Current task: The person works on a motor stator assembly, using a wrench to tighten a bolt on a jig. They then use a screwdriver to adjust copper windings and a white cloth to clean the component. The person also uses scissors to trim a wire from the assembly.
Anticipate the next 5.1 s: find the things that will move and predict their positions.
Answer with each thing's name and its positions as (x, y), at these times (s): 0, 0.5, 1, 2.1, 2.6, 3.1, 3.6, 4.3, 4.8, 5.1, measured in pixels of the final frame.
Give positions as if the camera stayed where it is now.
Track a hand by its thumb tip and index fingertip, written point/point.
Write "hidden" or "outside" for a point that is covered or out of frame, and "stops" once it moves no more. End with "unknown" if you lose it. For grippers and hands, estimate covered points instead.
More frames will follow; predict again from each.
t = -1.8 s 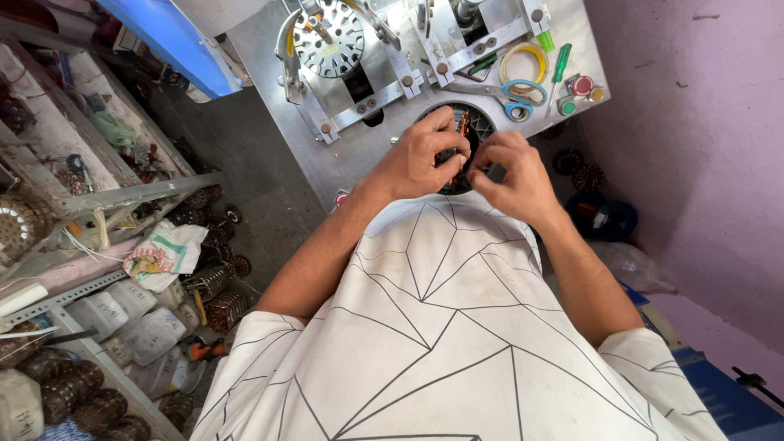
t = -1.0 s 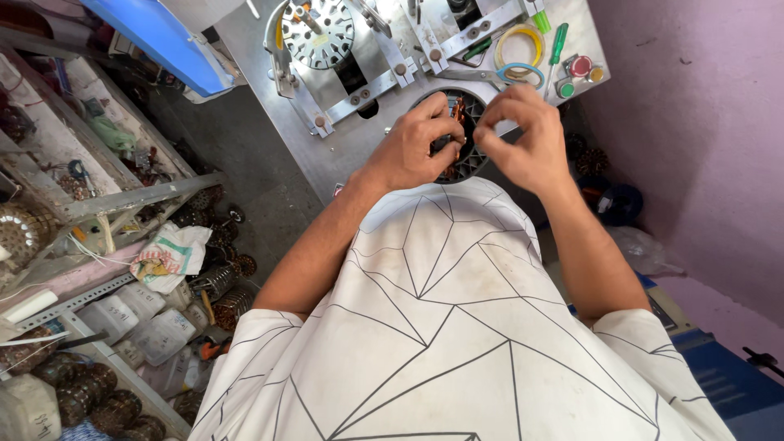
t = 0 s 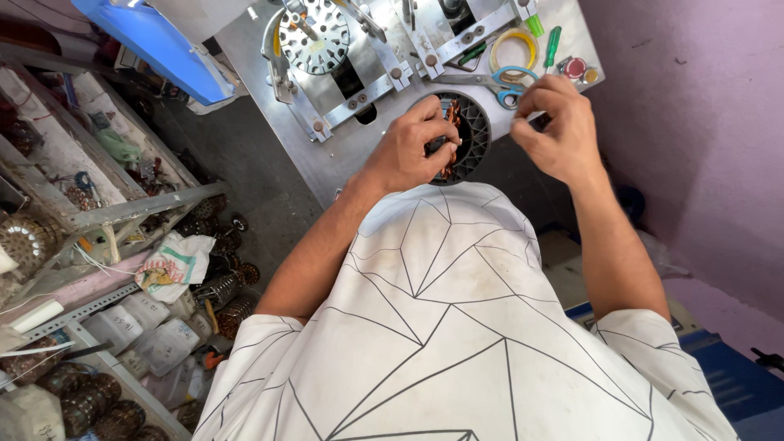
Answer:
copper-wound motor stator with shaft: (448, 125) (450, 126) (449, 124) (445, 131) (446, 127) (446, 121) (451, 132) (457, 129) (450, 138) (448, 163)
left hand: (453, 148)/(453, 142) (449, 149)/(449, 144) (450, 150)/(449, 144) (453, 144)/(452, 138) (456, 142)/(453, 136) (453, 142)/(452, 138) (459, 141)/(457, 133) (460, 142)/(457, 138) (455, 140)/(453, 138) (463, 117)/(460, 112)
right hand: (521, 123)/(526, 119) (468, 156)/(469, 137) (473, 141)/(477, 135) (472, 177)/(468, 137) (475, 158)/(478, 151) (477, 127)/(483, 119) (470, 159)/(474, 151) (479, 156)/(484, 146) (548, 137)/(550, 140) (456, 130)/(464, 132)

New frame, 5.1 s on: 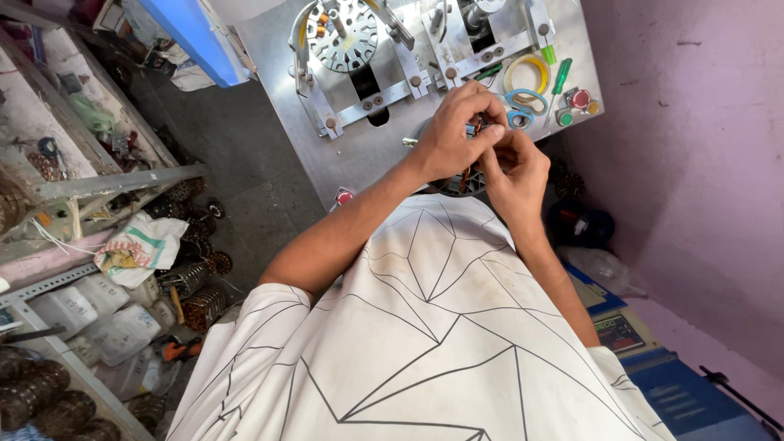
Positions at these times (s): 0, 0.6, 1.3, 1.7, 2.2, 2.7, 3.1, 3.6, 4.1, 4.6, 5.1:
copper-wound motor stator with shaft: (470, 172) (471, 153) (469, 147) (471, 142) (477, 134) (485, 126) (479, 129) (469, 134) (472, 137) (495, 136) (505, 131)
left hand: (497, 129)/(494, 124) (446, 123)/(445, 122) (452, 166)/(447, 151) (452, 154)/(451, 139) (438, 162)/(433, 153) (342, 176)/(338, 174) (456, 132)/(457, 133) (435, 119)/(434, 127) (465, 132)/(455, 128) (489, 132)/(490, 129) (501, 163)/(502, 152)
right hand: (482, 140)/(489, 143) (485, 155)/(486, 145) (450, 190)/(477, 143) (454, 179)/(475, 142) (464, 167)/(485, 141) (445, 172)/(446, 144) (446, 172)/(446, 168) (497, 137)/(502, 137) (504, 145)/(504, 136) (545, 148)/(549, 137) (546, 137)/(562, 132)

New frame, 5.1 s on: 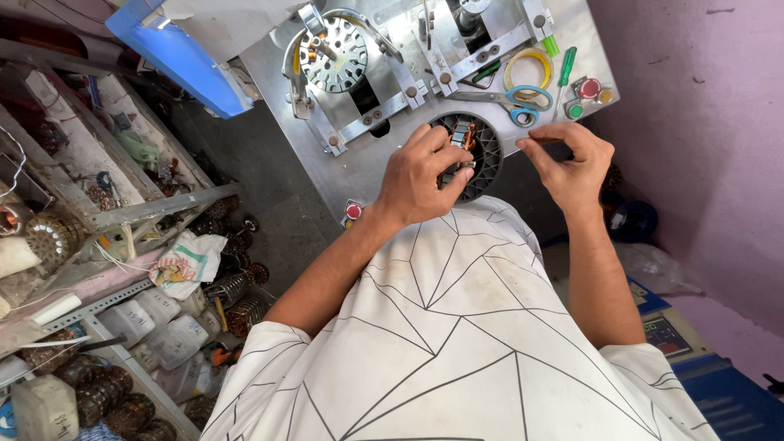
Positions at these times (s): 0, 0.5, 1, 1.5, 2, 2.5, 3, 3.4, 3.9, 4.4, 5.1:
left hand: (466, 173)/(464, 162) (465, 162)/(465, 151) (464, 156)/(461, 152) (463, 156)/(461, 150) (458, 158)/(459, 147) (461, 161)/(461, 155) stops
right hand: (521, 139)/(536, 132) (520, 138)/(550, 134) (525, 141)/(549, 138) (537, 131)/(557, 134) (475, 170)/(467, 154) (477, 171)/(480, 165) (480, 154)/(485, 149) (482, 158)/(486, 152) (478, 174)/(479, 165) (476, 170)/(481, 163) (477, 179)/(480, 171)

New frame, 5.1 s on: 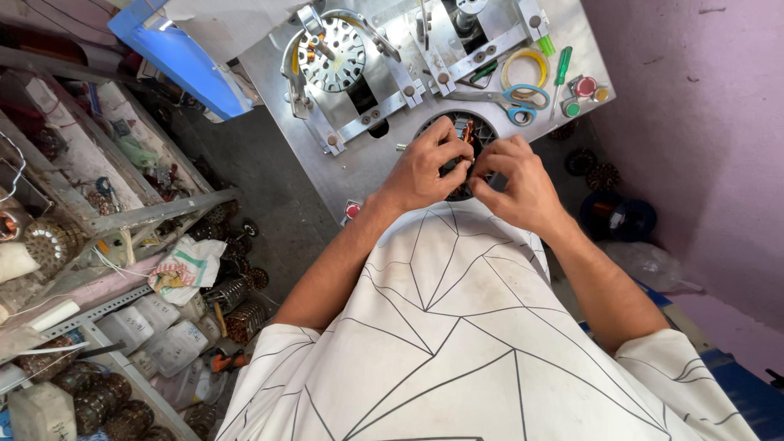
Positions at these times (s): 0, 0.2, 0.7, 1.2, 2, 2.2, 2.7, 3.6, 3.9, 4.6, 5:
copper-wound motor stator with shaft: (463, 140) (462, 139) (458, 140) (454, 140) (459, 141) (456, 167) (458, 167) (454, 153) stops
blue-handled scissors: (506, 99) (506, 99) (506, 99) (506, 99) (506, 99) (506, 99) (506, 99) hidden hidden (504, 99) (532, 120)
left hand: (464, 164)/(464, 153) (465, 167)/(466, 157) (459, 165)/(460, 155) (458, 161)/(457, 153) (459, 163)/(459, 155) (462, 165)/(458, 159) (491, 121)/(490, 116) (407, 118)/(409, 115) (413, 116)/(411, 118) (434, 154)/(432, 151) (389, 163)/(385, 161)
right hand: (478, 178)/(482, 170) (485, 161)/(489, 154) (483, 159)/(487, 152) (573, 111)/(577, 113) (472, 171)/(477, 165) (481, 158)/(487, 154) (480, 161)/(480, 154) (467, 147)/(480, 144) (470, 150)/(483, 149) (525, 113)/(524, 93) (542, 146)/(545, 121)

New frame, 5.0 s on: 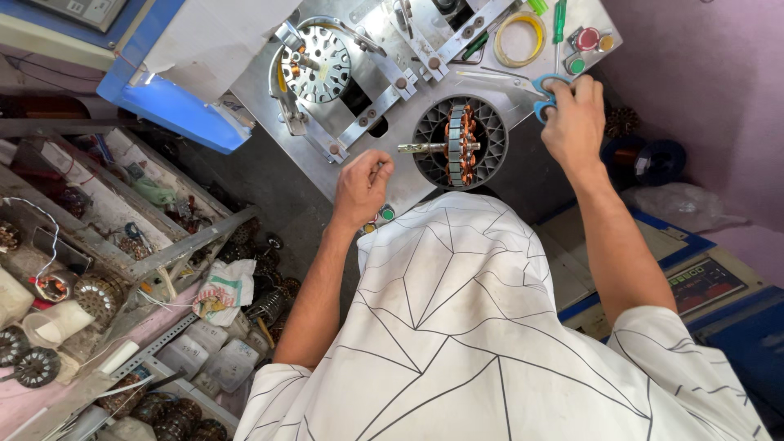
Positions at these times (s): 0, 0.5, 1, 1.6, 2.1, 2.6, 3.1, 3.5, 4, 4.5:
copper-wound motor stator with shaft: (461, 146) (453, 155) (457, 160) (467, 158) (469, 161) (403, 184) stops
blue-handled scissors: (534, 88) (552, 187) (528, 229) (524, 217) (524, 215) (526, 114) (484, 76) (498, 74) stops
left hand: (390, 164)/(386, 162) (467, 197)/(470, 116) (469, 139)/(461, 134) (484, 131)/(476, 131) (487, 130)/(478, 129) (407, 155)/(407, 160) (404, 198)/(405, 199) (418, 206)/(417, 204) (420, 207)/(432, 197) (426, 195)/(427, 194)
right hand: (548, 113)/(548, 86) (537, 222)/(539, 205) (543, 260)/(528, 250) (535, 243)/(522, 238) (533, 242)/(522, 234) (515, 138)/(533, 130) (513, 82)/(515, 74) (422, 207)/(412, 202) (421, 206)/(421, 195) (426, 197)/(422, 192)

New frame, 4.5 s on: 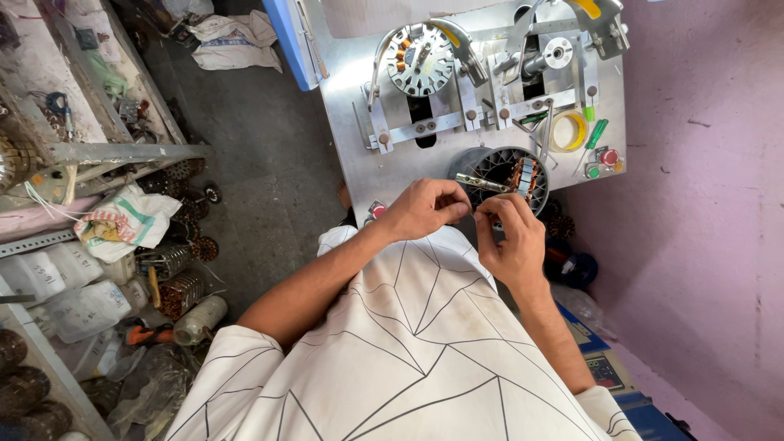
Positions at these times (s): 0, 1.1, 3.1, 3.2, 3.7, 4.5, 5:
copper-wound motor stator with shaft: (526, 179) (526, 179) (559, 164) (550, 165) (557, 186) (542, 217) (541, 206)
left hand: (467, 210)/(465, 211) (452, 119)/(405, 66) (498, 179)/(510, 141) (503, 192)/(521, 149) (504, 190)/(506, 181) (492, 202)/(498, 200) (491, 203)/(500, 192)
right hand: (479, 213)/(482, 206) (525, 191)/(530, 188) unknown

